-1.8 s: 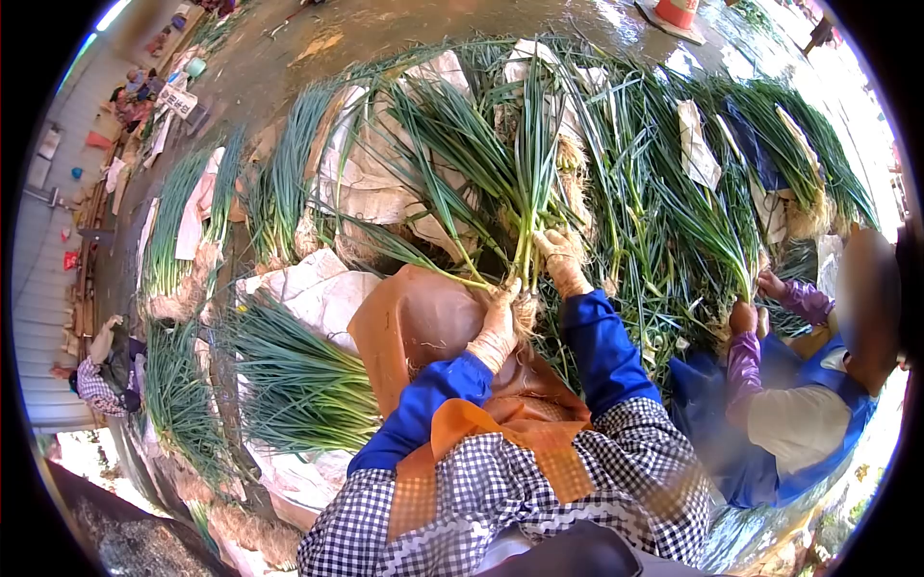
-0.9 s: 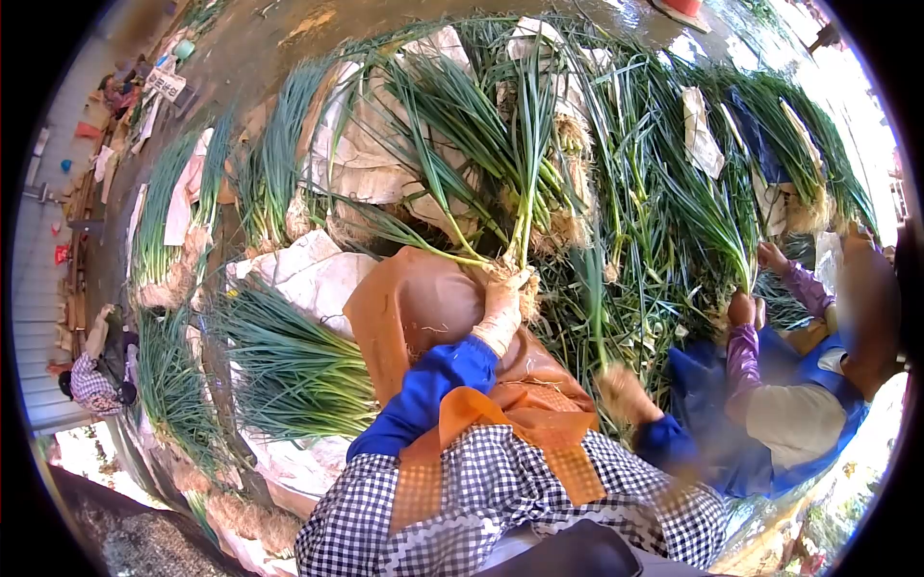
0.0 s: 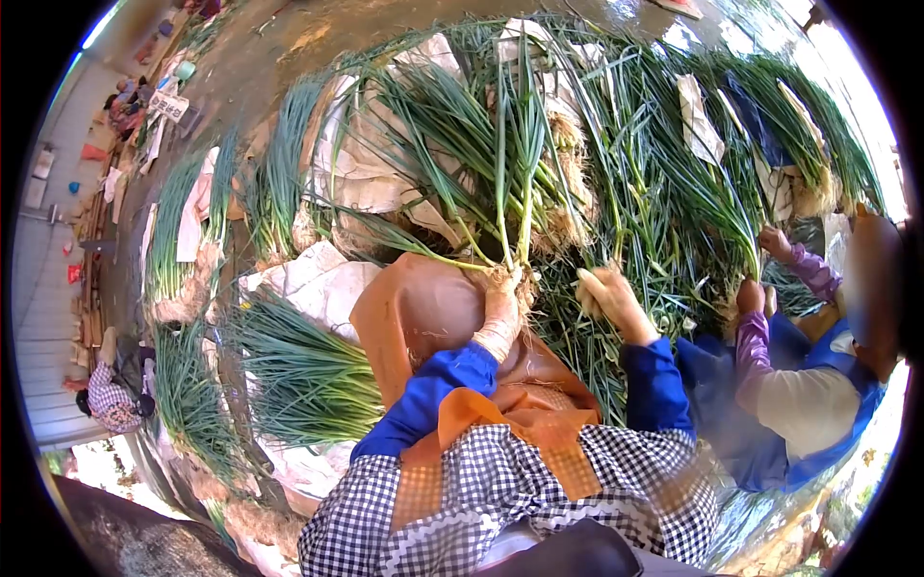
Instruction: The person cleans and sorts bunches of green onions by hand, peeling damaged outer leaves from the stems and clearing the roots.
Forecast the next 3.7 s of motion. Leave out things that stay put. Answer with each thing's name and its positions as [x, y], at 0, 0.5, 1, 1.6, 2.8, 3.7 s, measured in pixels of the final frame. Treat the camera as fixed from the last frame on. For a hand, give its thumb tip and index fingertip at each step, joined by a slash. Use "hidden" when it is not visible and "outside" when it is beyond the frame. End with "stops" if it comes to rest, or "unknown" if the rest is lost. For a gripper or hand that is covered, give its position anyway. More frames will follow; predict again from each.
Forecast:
bunch of green onions: [502, 216] [500, 217] [498, 214] [503, 217] [417, 175] [454, 234]
left hand: [520, 270]/[523, 269] [518, 270]/[520, 266] [506, 261]/[516, 258] [506, 267]/[515, 267] [441, 236]/[447, 224] [526, 279]/[531, 272]
right hand: [581, 267]/[580, 288] [550, 188]/[557, 190] [596, 382]/[599, 372] [544, 341]/[548, 341] [596, 191]/[588, 197] [532, 224]/[524, 217]

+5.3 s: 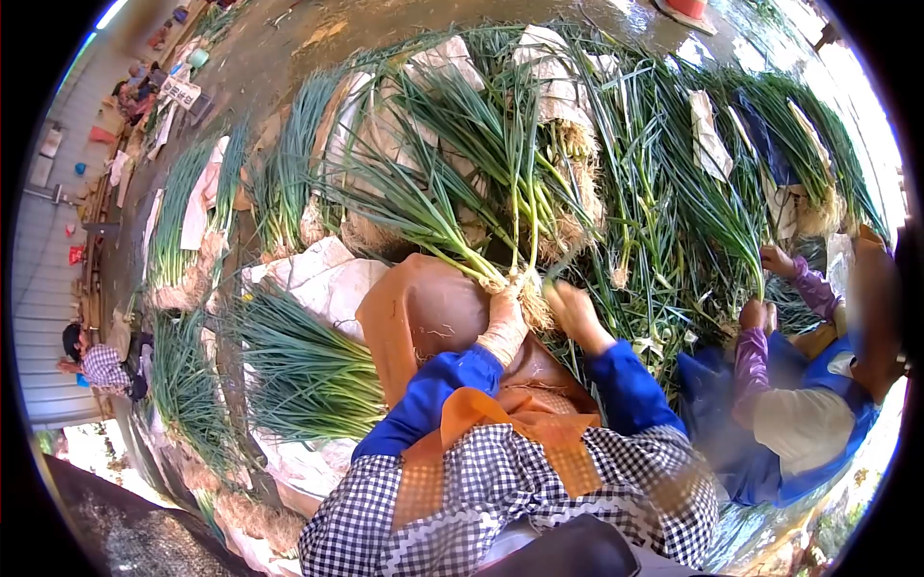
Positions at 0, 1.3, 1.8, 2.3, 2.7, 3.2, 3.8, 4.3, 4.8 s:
right hand: [554, 301]/[554, 292] [549, 228]/[558, 231] [584, 354]/[591, 349] [524, 242]/[523, 222] [573, 338]/[576, 335] [509, 255]/[506, 245] [543, 251]/[537, 251] [601, 305]/[598, 318] [513, 240]/[515, 231]

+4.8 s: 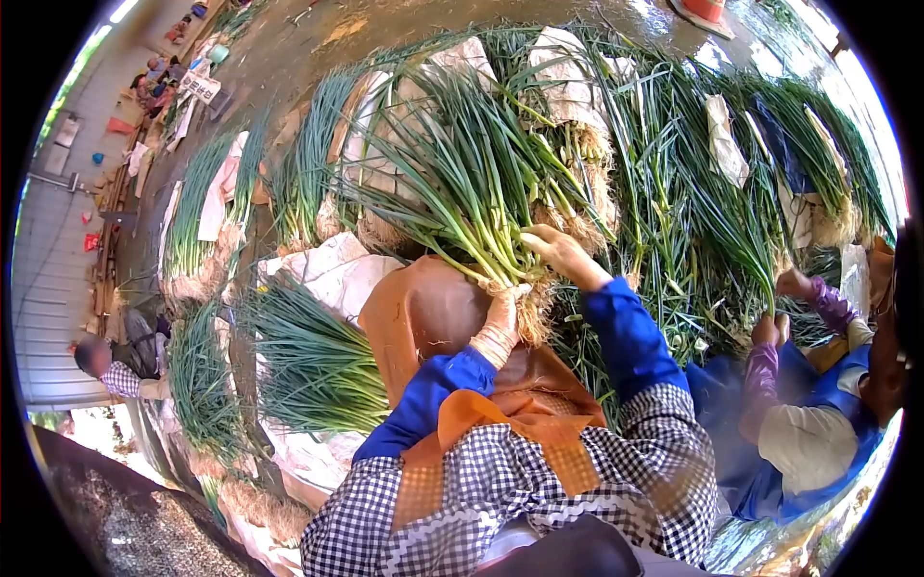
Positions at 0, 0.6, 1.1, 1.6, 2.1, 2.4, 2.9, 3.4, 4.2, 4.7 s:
left hand: [522, 284]/[532, 279] [523, 289]/[529, 287] [517, 279]/[517, 273] [509, 278]/[516, 275] [506, 282]/[515, 282] [496, 278]/[508, 275] [497, 276]/[509, 269] [494, 270]/[513, 269] [500, 286]/[503, 275] [528, 298]/[528, 287]
right hand: [524, 241]/[528, 232] [573, 269]/[581, 266] [515, 230]/[509, 243] [551, 279]/[549, 297] [502, 277]/[496, 263] [539, 266]/[536, 285] [519, 272]/[517, 280] [517, 285]/[508, 272] [523, 253]/[537, 248] [512, 254]/[532, 250]

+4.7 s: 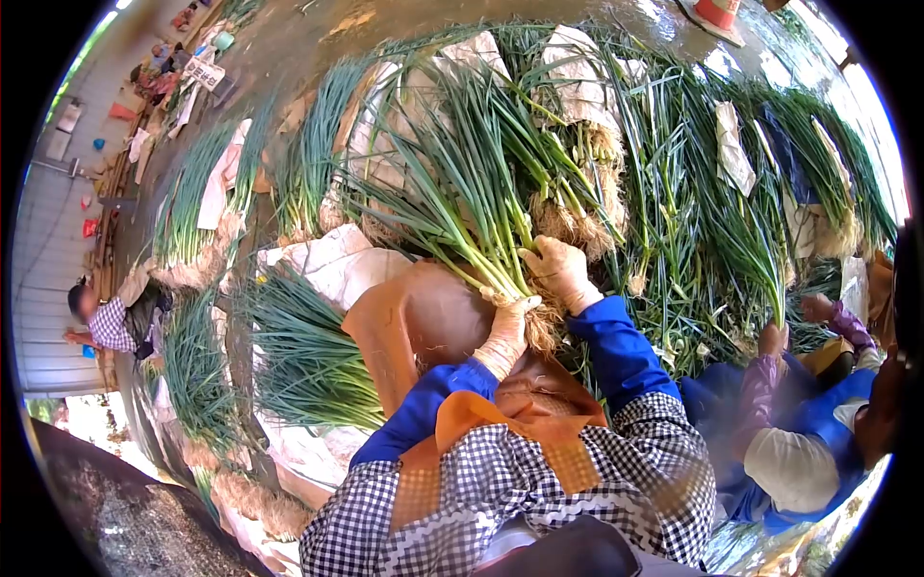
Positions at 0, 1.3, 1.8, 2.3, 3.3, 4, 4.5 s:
bunch of green onions: [479, 238] [476, 221] [479, 227] [467, 226] [469, 225] [489, 212] [481, 225]
small bunch of green onions: hidden hidden hidden hidden hidden [751, 246] [679, 235]
left hand: [535, 297]/[534, 286] [489, 287]/[513, 272] [482, 278]/[505, 261] [494, 293]/[507, 286] [498, 288]/[507, 281] [510, 276]/[526, 260] [512, 290]/[524, 270]
right hand: [521, 252]/[540, 249] [509, 238]/[507, 228] [571, 338]/[584, 337] [511, 248]/[517, 239] [511, 262]/[520, 262] [741, 310]/[754, 309] [650, 246]/[651, 245]

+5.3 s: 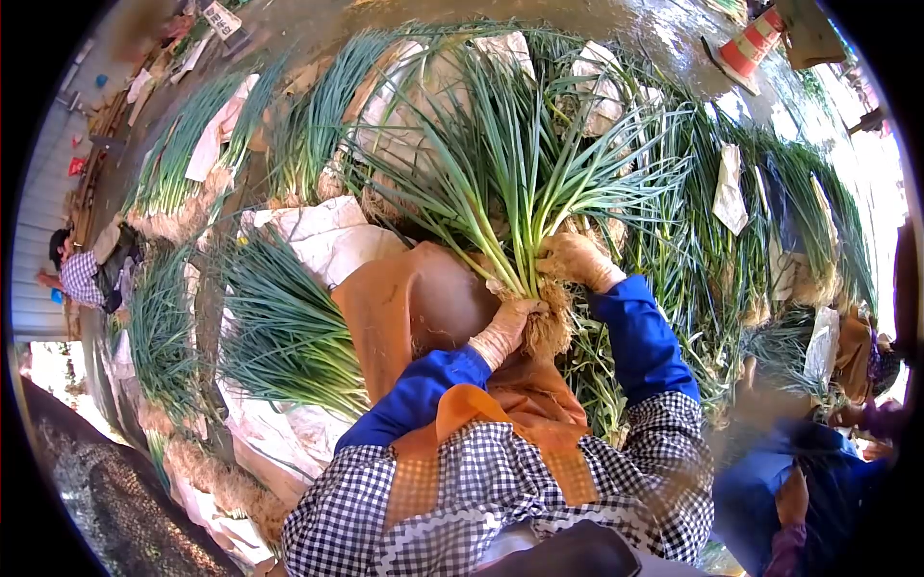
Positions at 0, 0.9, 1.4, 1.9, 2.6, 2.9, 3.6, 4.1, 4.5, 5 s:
bunch of green onions: [498, 231] [460, 191] [503, 250] [504, 252] [518, 216] [533, 216] [444, 197] [339, 230] [163, 204] [106, 221]
left hand: [541, 306]/[547, 293] [438, 267]/[468, 239] [507, 323]/[523, 309] [538, 330]/[546, 319] [521, 330]/[536, 319] [514, 316]/[531, 308] [393, 250]/[429, 236] [303, 292]/[347, 267] [131, 300]/[155, 262] [77, 366]/[91, 321]
right hand: [538, 266]/[542, 255] [587, 300]/[566, 315] [605, 303]/[601, 299] [551, 297]/[564, 284] [495, 311]/[498, 299] [518, 312]/[521, 295] [488, 314]/[474, 304] [467, 135]/[457, 147] [635, 201]/[627, 212] [220, 276]/[208, 252]

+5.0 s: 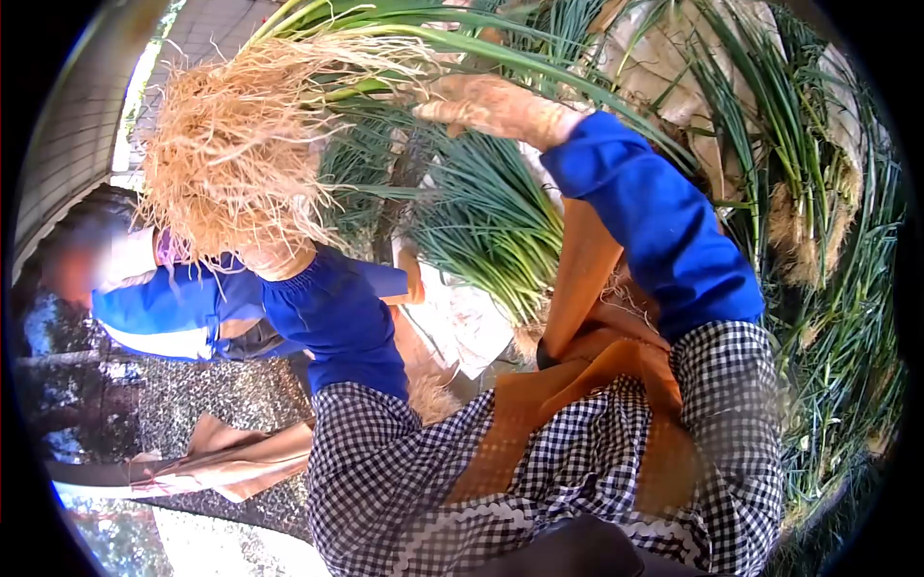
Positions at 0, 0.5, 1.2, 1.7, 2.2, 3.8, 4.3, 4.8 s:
bunch of green onions: [310, 50] [355, 27] [336, 83] [369, 189] [488, 242] [479, 236] stops
left hand: [242, 166]/[272, 133] [290, 136]/[322, 110] [299, 170]/[324, 145] [405, 254]/[420, 247] [531, 304]/[534, 300] [429, 272]/[432, 270] [544, 386]/[541, 383] [616, 196]/[622, 194]
right hand: [429, 119]/[421, 99] [507, 106]/[500, 104] [762, 166]/[763, 145] [838, 289]/[828, 298] [734, 287]/[731, 286] [757, 345]/[764, 347] [775, 327]/[775, 325] [752, 259]/[765, 262]

